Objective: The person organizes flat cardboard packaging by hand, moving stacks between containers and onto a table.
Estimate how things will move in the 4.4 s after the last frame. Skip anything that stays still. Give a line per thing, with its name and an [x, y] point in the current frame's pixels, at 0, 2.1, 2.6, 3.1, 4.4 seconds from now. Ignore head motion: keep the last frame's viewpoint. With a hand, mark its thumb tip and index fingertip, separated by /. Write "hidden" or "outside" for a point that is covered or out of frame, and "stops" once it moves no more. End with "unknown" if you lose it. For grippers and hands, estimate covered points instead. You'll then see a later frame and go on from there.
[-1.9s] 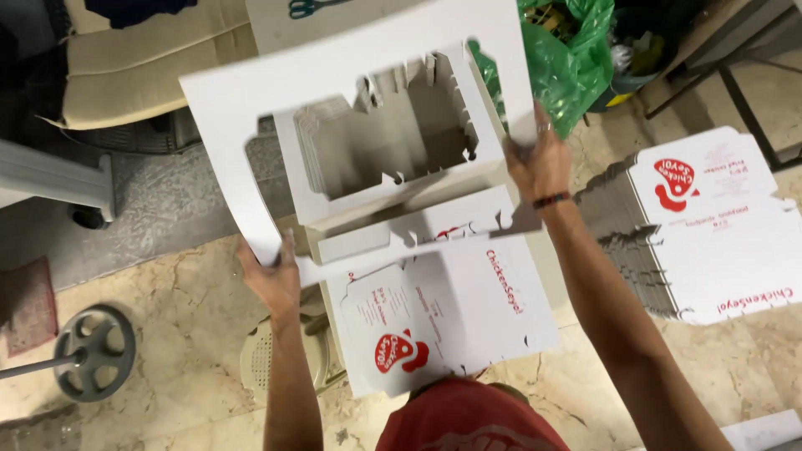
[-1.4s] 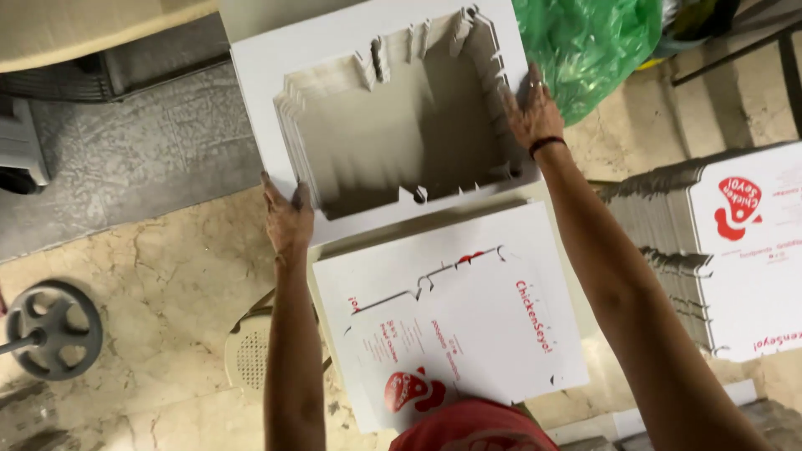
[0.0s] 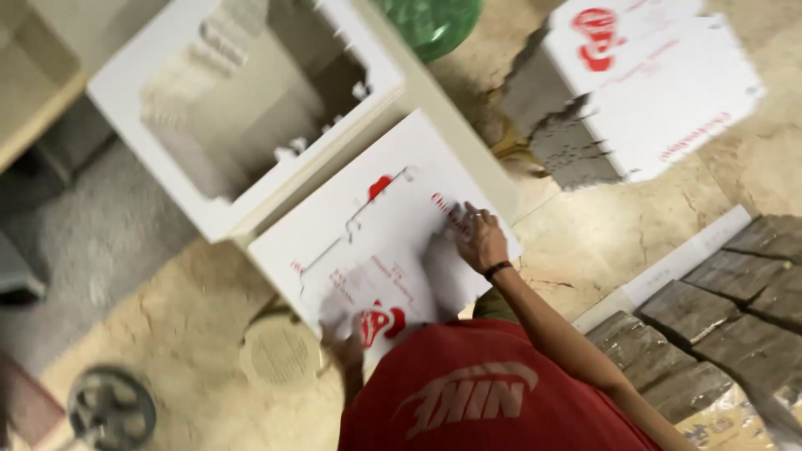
printed die-cut box blank: [403, 276] [607, 76] stops
right hand: [452, 234]/[465, 206] outside outside outside [485, 425]/[486, 426]

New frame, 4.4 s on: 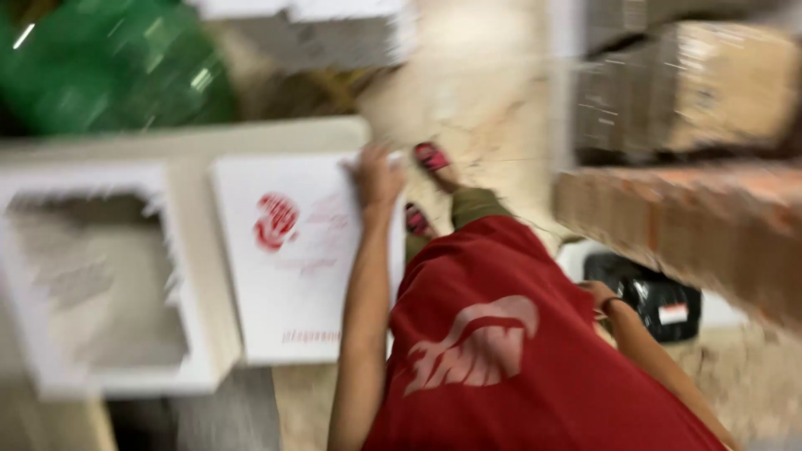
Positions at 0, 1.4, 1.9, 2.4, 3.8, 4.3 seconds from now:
white cardboard offcut frame: [307, 257] [307, 257] [307, 257] [325, 245] [322, 242] [316, 245]
left hand: [396, 162]/[391, 151] [409, 162]/[401, 146] [406, 152]/[399, 140] [409, 133]/[408, 122] [404, 129]/[396, 126] [336, 346]/[328, 381]
right hand: [564, 286]/[569, 283] [470, 126]/[474, 125] [353, 113]/[372, 134] [395, 89]/[394, 117] [392, 88]/[394, 108] [352, 171]/[356, 158]

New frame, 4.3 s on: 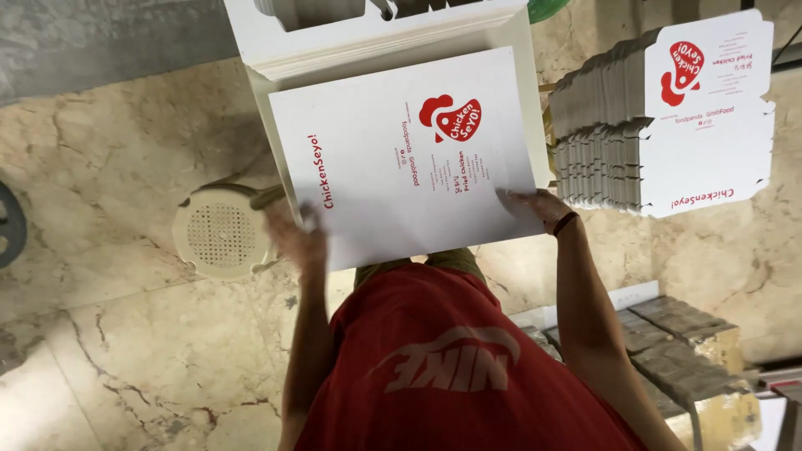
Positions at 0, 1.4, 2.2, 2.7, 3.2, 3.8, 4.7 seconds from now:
white cardboard offcut frame: [403, 157] [400, 191] [405, 181] [418, 185] [414, 187] [405, 195] [415, 189]
printed die-cut box blank: [403, 157] [394, 190] [401, 182] [400, 182] [408, 183] [394, 188] [409, 184]
left hand: [313, 204]/[270, 203] [486, 197]/[478, 149] [480, 187]/[494, 140] [445, 186]/[460, 142] [430, 220]/[460, 182] [421, 224]/[456, 199] [408, 236]/[450, 210]
right hand: [508, 197]/[507, 192] [506, 228]/[506, 230] [509, 100]/[502, 109] [467, 110]/[482, 128] [552, 244]/[540, 255] [467, 267]/[455, 251] [441, 252]/[433, 245]

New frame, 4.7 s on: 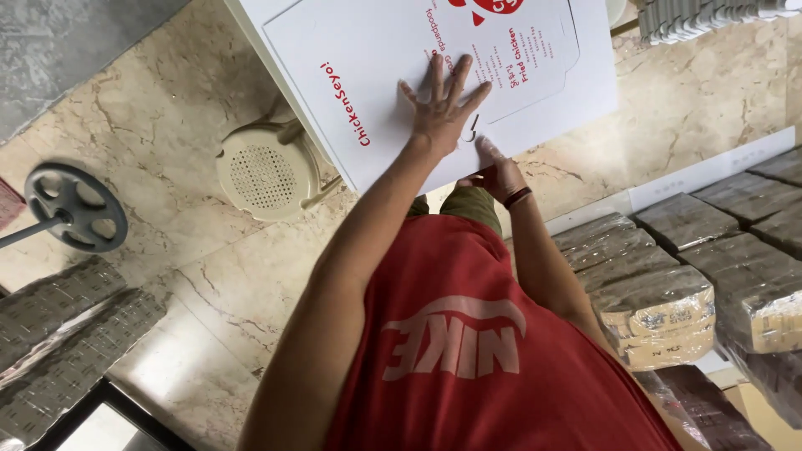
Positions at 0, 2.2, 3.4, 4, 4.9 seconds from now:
white cardboard offcut frame: [439, 69] [438, 51] [439, 84] [439, 105] [423, 69]
printed die-cut box blank: [436, 69] [432, 51] [444, 96] [440, 105] [430, 79]
left hand: [441, 131]/[487, 84] [379, 23]/outside [462, 175]/[460, 170] [339, 191]/[319, 181] [547, 51]/outside
right hand: [486, 142]/[477, 138] [442, 169]/[434, 160] outside [578, 63]/[589, 65] outside

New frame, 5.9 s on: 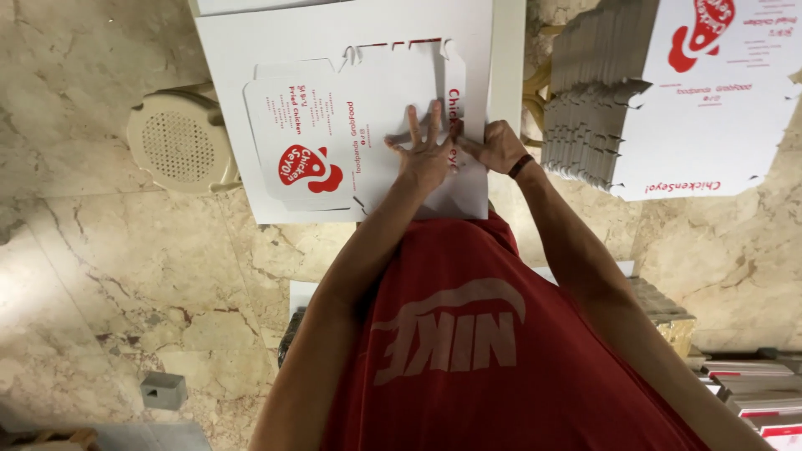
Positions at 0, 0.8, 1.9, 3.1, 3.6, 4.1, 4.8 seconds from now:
white cardboard offcut frame: [351, 115] [354, 111] [352, 113] [344, 107] [339, 100] [356, 114] [352, 112]
printed die-cut box blank: [353, 128] [355, 123] [357, 128] [353, 115] [351, 106] [357, 114] [360, 116]
left hand: [455, 167]/[458, 124] [452, 170]/[460, 126] [450, 162]/[464, 124] [440, 188]/[460, 133] [437, 168]/[458, 123] [434, 184]/[445, 131] [380, 181]/[416, 138]
right hand: [454, 140]/[473, 154] [456, 140]/[475, 142] [459, 149]/[472, 160] [452, 187]/[447, 196] [446, 187]/[455, 215] [453, 190]/[447, 200] [409, 196]/[410, 217]

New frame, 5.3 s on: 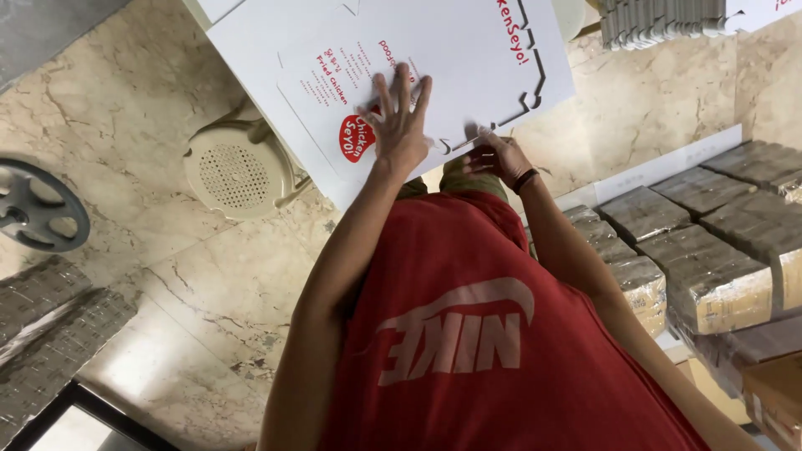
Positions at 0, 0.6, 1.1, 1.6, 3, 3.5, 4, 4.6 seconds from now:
white cardboard offcut frame: [391, 69] [390, 61] [398, 35] [401, 30] outside outside outside outside
printed die-cut box blank: [399, 69] [402, 58] [408, 49] [403, 53] [423, 78] stops
left hand: [426, 139]/[429, 76] [417, 129]/[424, 76] [338, 173]/[292, 162] [344, 167]/[311, 174] [216, 45]/[167, 57] outside outside outside
right hand: [477, 128]/[468, 150] [450, 137]/[447, 165] [545, 28]/[559, 15] [521, 10]/outside outside outside outside outside

